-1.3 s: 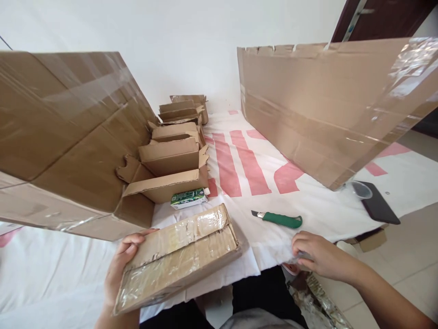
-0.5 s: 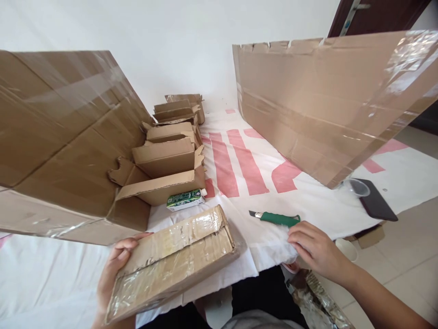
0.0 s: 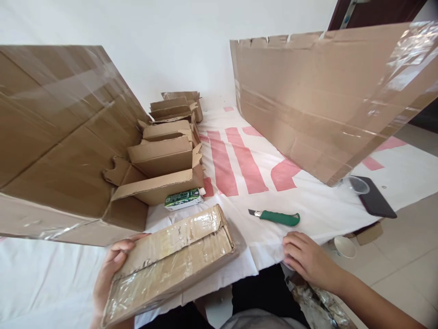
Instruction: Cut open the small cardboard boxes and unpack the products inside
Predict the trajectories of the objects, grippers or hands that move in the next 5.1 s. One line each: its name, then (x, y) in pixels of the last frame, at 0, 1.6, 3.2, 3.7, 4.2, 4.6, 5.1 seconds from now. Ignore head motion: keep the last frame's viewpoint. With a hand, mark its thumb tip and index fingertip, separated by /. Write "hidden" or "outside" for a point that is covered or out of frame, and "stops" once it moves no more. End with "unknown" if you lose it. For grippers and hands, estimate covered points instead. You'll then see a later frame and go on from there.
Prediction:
small taped cardboard box: (170, 263) (170, 261) (181, 258) (182, 260) (176, 264) (181, 262) (174, 267)
green utility knife: (276, 217) (276, 217) (276, 217) (276, 217) (274, 221) (267, 209) (176, 259)
left hand: (128, 250)/(129, 250) (128, 251)/(130, 250) (120, 256)/(130, 252) (107, 259)/(127, 246) (119, 303)/(124, 306) (120, 297)/(125, 287) (115, 302)/(127, 291)
right hand: (285, 258)/(286, 259) (280, 269)/(272, 262) unknown

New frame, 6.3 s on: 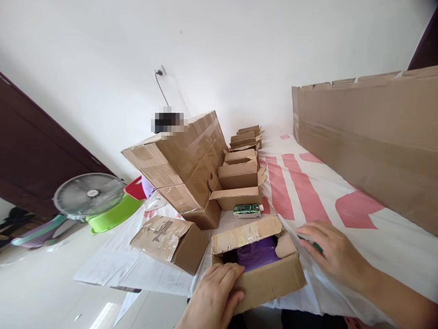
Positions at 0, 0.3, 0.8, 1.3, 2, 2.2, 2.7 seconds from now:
small taped cardboard box: (257, 261) (252, 251) (255, 251) (255, 250) (253, 268) stops
green utility knife: (313, 244) (343, 259) stops
purple tissue pack: (259, 255) (259, 255) (259, 255) (259, 255) (261, 255) (263, 253) (269, 254)
left hand: (239, 291)/(248, 273) (241, 294)/(240, 287) (242, 286)/(242, 263) (238, 295)/(241, 269) (246, 274)/(246, 245) (251, 269)/(248, 244) (248, 248)/(248, 247)
right hand: (304, 239)/(296, 235) (250, 293)/(244, 258) (268, 260)/(275, 242) (302, 238)/(285, 232) (307, 265)/(281, 245) (306, 265)/(281, 244) (308, 271)/(281, 242)

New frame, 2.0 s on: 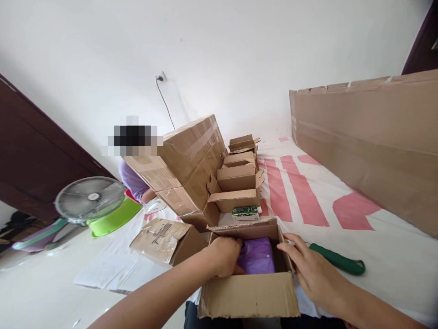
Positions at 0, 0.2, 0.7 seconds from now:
left hand: (243, 276)/(243, 248) (248, 271)/(245, 246) (245, 250)/(245, 249)

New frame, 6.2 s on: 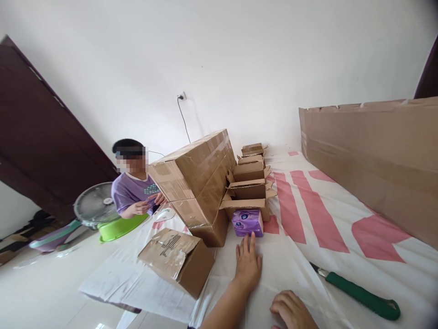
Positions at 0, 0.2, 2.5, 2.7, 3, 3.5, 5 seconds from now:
small taped cardboard box with black print: (177, 260) (177, 260) (264, 278) (264, 279) (264, 282) (263, 279) (261, 276)
green utility knife: (356, 292) (356, 292) (320, 239) (282, 239) (243, 255) hidden (301, 257)
left hand: (254, 256)/(252, 235) (258, 289)/(259, 265) (214, 277)/(220, 254) stops
right hand: (267, 328)/(273, 318) (277, 326)/(272, 319) (331, 251)/(323, 237) (297, 246)/(284, 232) (252, 258)/(243, 254) unknown

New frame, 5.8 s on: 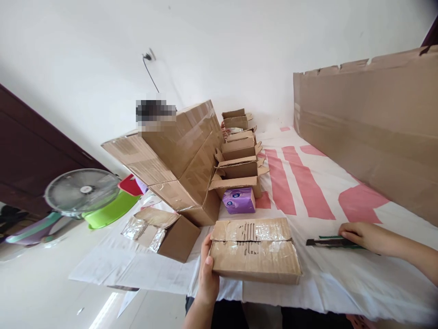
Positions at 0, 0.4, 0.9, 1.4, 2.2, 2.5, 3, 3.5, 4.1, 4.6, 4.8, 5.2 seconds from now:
small taped cardboard box with black print: (254, 248) (255, 249) (254, 249) (253, 249) (249, 255) (250, 261) (256, 262) (250, 260) stops
green utility knife: (337, 241) (347, 242) stops
left hand: (206, 254)/(211, 235) (206, 254)/(211, 236) (207, 253)/(213, 234) (206, 255)/(211, 234) (187, 276)/(207, 274) (219, 282)/(218, 294) (234, 261)/(240, 269) (264, 243)/(275, 240) (267, 242)/(265, 241) (270, 242)/(270, 238) (271, 241)/(268, 240) (274, 244)/(266, 243)
right hand: (340, 223)/(347, 239) (279, 236)/(270, 227) (272, 239)/(267, 242) (274, 251)/(270, 245) (286, 310)/(287, 288) (287, 316)/(291, 298) (283, 249)/(279, 251) (283, 251)/(279, 250) (283, 250)/(281, 251) stops

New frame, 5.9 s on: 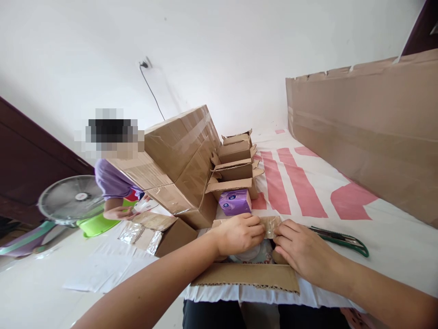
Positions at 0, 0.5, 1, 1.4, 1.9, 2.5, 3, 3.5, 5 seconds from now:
left hand: (263, 239)/(261, 238) (270, 241)/(261, 242) (265, 238)/(260, 238) (260, 236)/(255, 236) (240, 226)/(243, 231) (254, 251)/(258, 253) (244, 291)/(254, 287) (228, 296)/(240, 291) (222, 269)/(224, 215)
right hand: (275, 245)/(274, 247) (275, 245)/(275, 248) (277, 248)/(275, 249) (278, 249)/(273, 249) (278, 249)/(273, 249) (280, 244)/(279, 250) (382, 297)/(383, 309) (347, 254)/(342, 258) (260, 288)/(268, 264)

